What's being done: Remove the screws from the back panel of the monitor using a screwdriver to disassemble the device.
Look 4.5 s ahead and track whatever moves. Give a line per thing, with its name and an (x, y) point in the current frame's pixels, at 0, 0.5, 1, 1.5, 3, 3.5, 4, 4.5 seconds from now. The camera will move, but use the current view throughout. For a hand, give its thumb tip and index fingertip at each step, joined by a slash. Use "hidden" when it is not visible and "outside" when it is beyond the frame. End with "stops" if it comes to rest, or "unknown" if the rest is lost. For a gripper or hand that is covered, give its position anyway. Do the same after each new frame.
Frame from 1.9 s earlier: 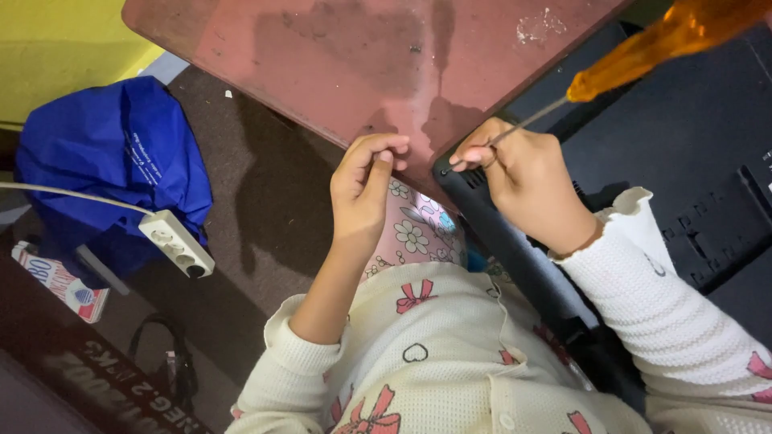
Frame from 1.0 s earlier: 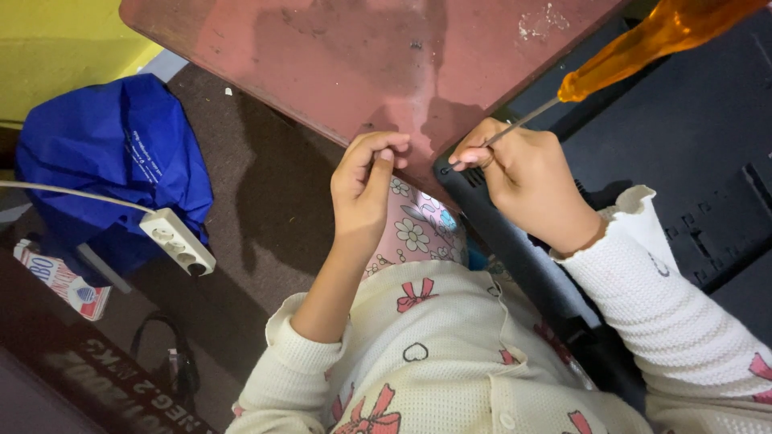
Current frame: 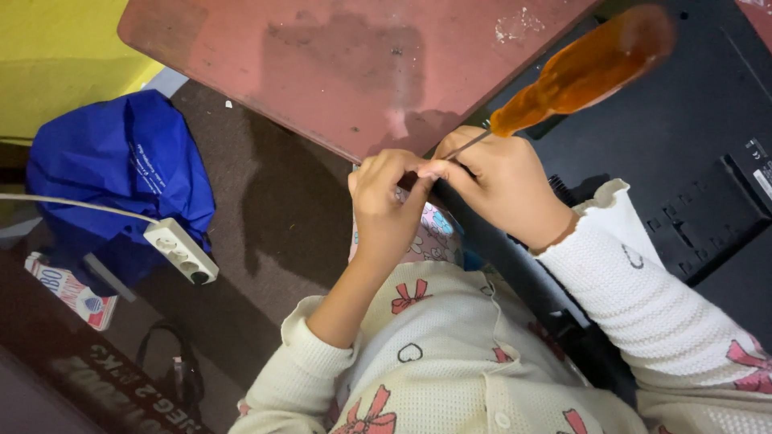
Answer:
orange-handled screwdriver: (557, 87) (551, 72) (557, 84) (543, 69) (521, 95) (549, 108) (570, 88) (530, 70)
left hand: (437, 169)/(429, 173) (443, 169)/(430, 167) (437, 170)/(428, 173) (412, 163)/(425, 156) (434, 176)/(433, 163) (420, 180)/(439, 168) (411, 190)/(435, 162) (408, 190)/(429, 156)
right hand: (424, 163)/(436, 167) (437, 153)/(442, 160) (430, 164)/(447, 164) (434, 161)/(452, 163) (435, 165)/(453, 166) (434, 165)/(446, 166) (434, 162)/(433, 159) (441, 159)/(432, 164)

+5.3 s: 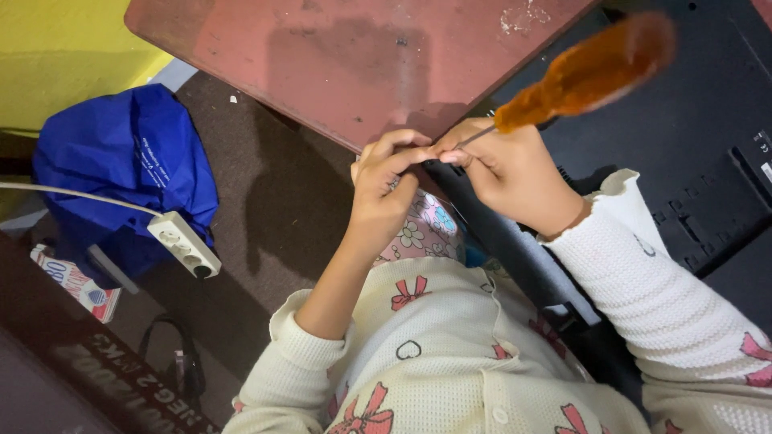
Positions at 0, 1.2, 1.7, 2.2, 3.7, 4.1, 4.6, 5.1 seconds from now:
orange-handled screwdriver: (557, 92) (514, 76) (458, 45) (521, 58) (714, 192) (759, 128) (692, 146) (756, 8)
black monitor: (675, 175) (675, 175) (675, 175) (675, 175) (728, 227) (730, 219) (710, 223) (721, 202)
left hand: (408, 178)/(437, 157) (439, 163)/(445, 155) (430, 154)/(445, 151) (406, 161)/(430, 141) (511, 141)/(516, 112) (524, 151)/(530, 119) (499, 269)/(491, 215) (433, 106)/(441, 98)
right hand: (444, 149)/(438, 153) (426, 148)/(425, 143) (502, 51)/(534, 25) (589, 2)/(541, 11) (536, 95)/(527, 91) (655, 22)/(648, 3) (566, 76)/(544, 67) outside

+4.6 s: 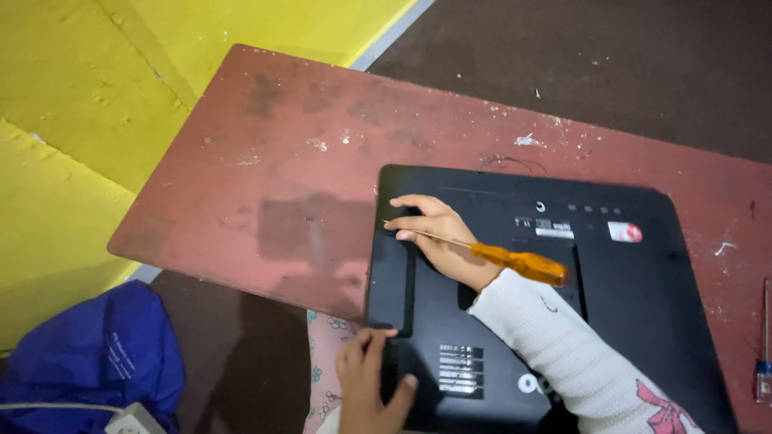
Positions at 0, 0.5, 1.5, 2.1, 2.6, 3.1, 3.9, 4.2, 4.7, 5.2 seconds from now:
orange-handled screwdriver: (495, 254) (491, 173) (477, 203) (477, 191) (451, 183) (424, 171) (403, 202) (386, 186) (421, 201) (411, 207)
black monitor: (543, 301) (541, 284) (501, 240) stops
left hand: (413, 381)/(396, 335) (325, 264)/(329, 258) (346, 233)/(354, 231) (350, 236)/(357, 232) (362, 276)/(367, 250) (362, 280)/(373, 264) (367, 279)/(369, 267) (374, 271)/(366, 270) (378, 270)/(371, 265) (374, 266)/(370, 264)
right hand: (401, 230)/(388, 226) (390, 176)/(382, 181) (364, 211)/(356, 222) (356, 218)/(355, 230) (369, 254)/(372, 261) (367, 257)/(373, 263) (361, 272)/(376, 264) (365, 264)/(364, 260) (369, 260)/(372, 261) (363, 256)/(363, 263)

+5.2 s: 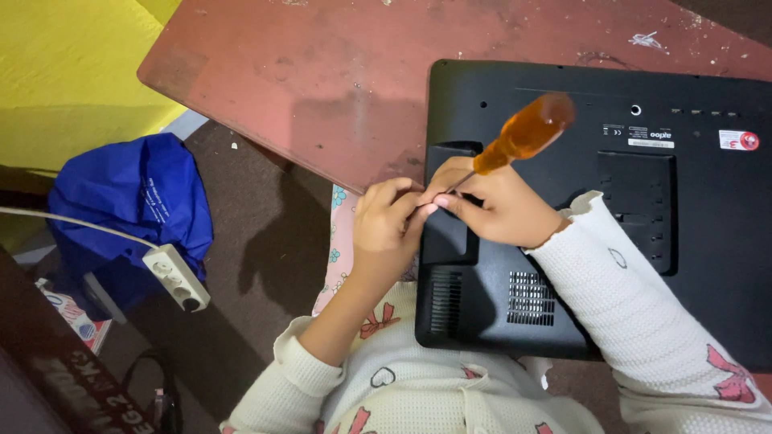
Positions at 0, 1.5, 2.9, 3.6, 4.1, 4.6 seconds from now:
orange-handled screwdriver: (507, 147) (496, 133) (493, 133) (515, 136) (497, 120) (486, 131)
right hand: (430, 195)/(427, 204) (430, 194)/(427, 187) (429, 195)/(422, 186) (431, 193)/(414, 166) (430, 186)/(423, 192) (425, 192)/(425, 194)

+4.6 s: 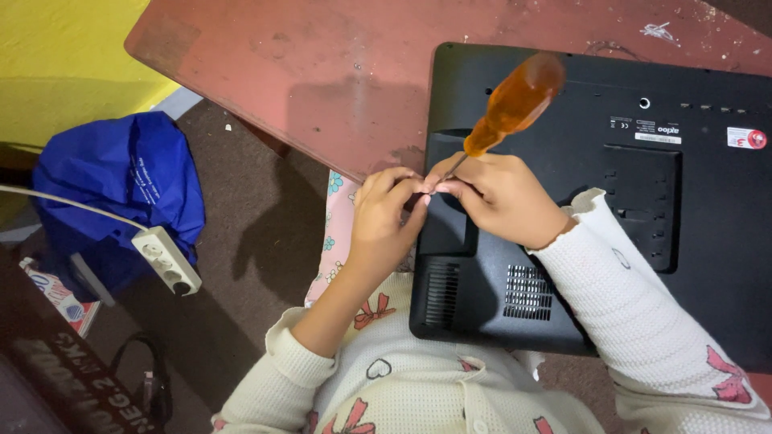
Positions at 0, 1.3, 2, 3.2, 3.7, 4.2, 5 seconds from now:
orange-handled screwdriver: (501, 118) (500, 93) (503, 114) (566, 67) (604, 69) (600, 78) (532, 99)
left hand: (425, 199)/(424, 194) (425, 198)/(425, 193) (438, 191)/(434, 187) (429, 188)/(430, 188) (400, 161)/(408, 155) (414, 168)/(418, 164) (426, 172)/(431, 169)
right hand: (434, 180)/(433, 183) (433, 173)/(436, 172) (439, 173)/(433, 165) (491, 118)/(491, 117) (499, 114)/(501, 113) (497, 119)/(500, 121) (478, 126)/(480, 130)

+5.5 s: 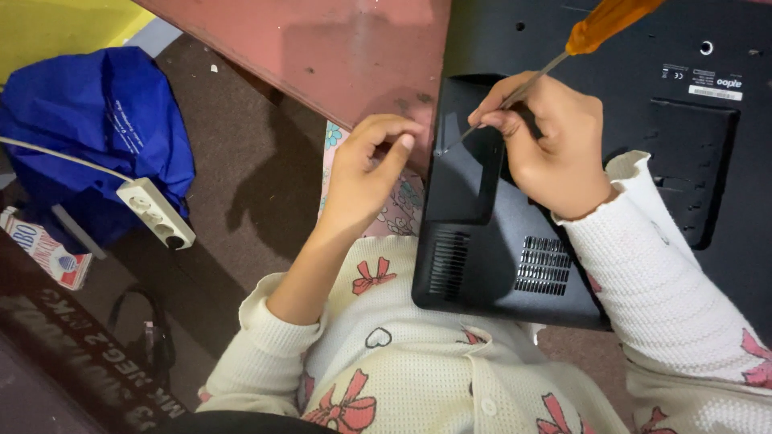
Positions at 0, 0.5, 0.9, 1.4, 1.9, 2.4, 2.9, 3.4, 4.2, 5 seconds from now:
orange-handled screwdriver: (569, 51) (566, 56) (565, 56) (567, 55) (577, 60) (584, 63) (577, 51) (543, 66) (552, 60) (554, 56)
left hand: (406, 137)/(419, 130) (415, 154)/(433, 150) (419, 156)/(434, 153) (421, 157)/(436, 155) (421, 157)/(436, 154) (423, 159)/(439, 153) (454, 149)/(452, 134) (454, 147)/(449, 144) (442, 138)/(455, 146) (454, 147)/(450, 138)
right hand: (499, 103)/(491, 116) (488, 108)/(478, 123) (478, 114)/(483, 134) (471, 120)/(487, 139) (462, 131)/(473, 141) (454, 135)/(464, 138) (446, 137)/(469, 137) (457, 136)/(459, 140) (465, 131)/(464, 138) (458, 133)/(467, 136)

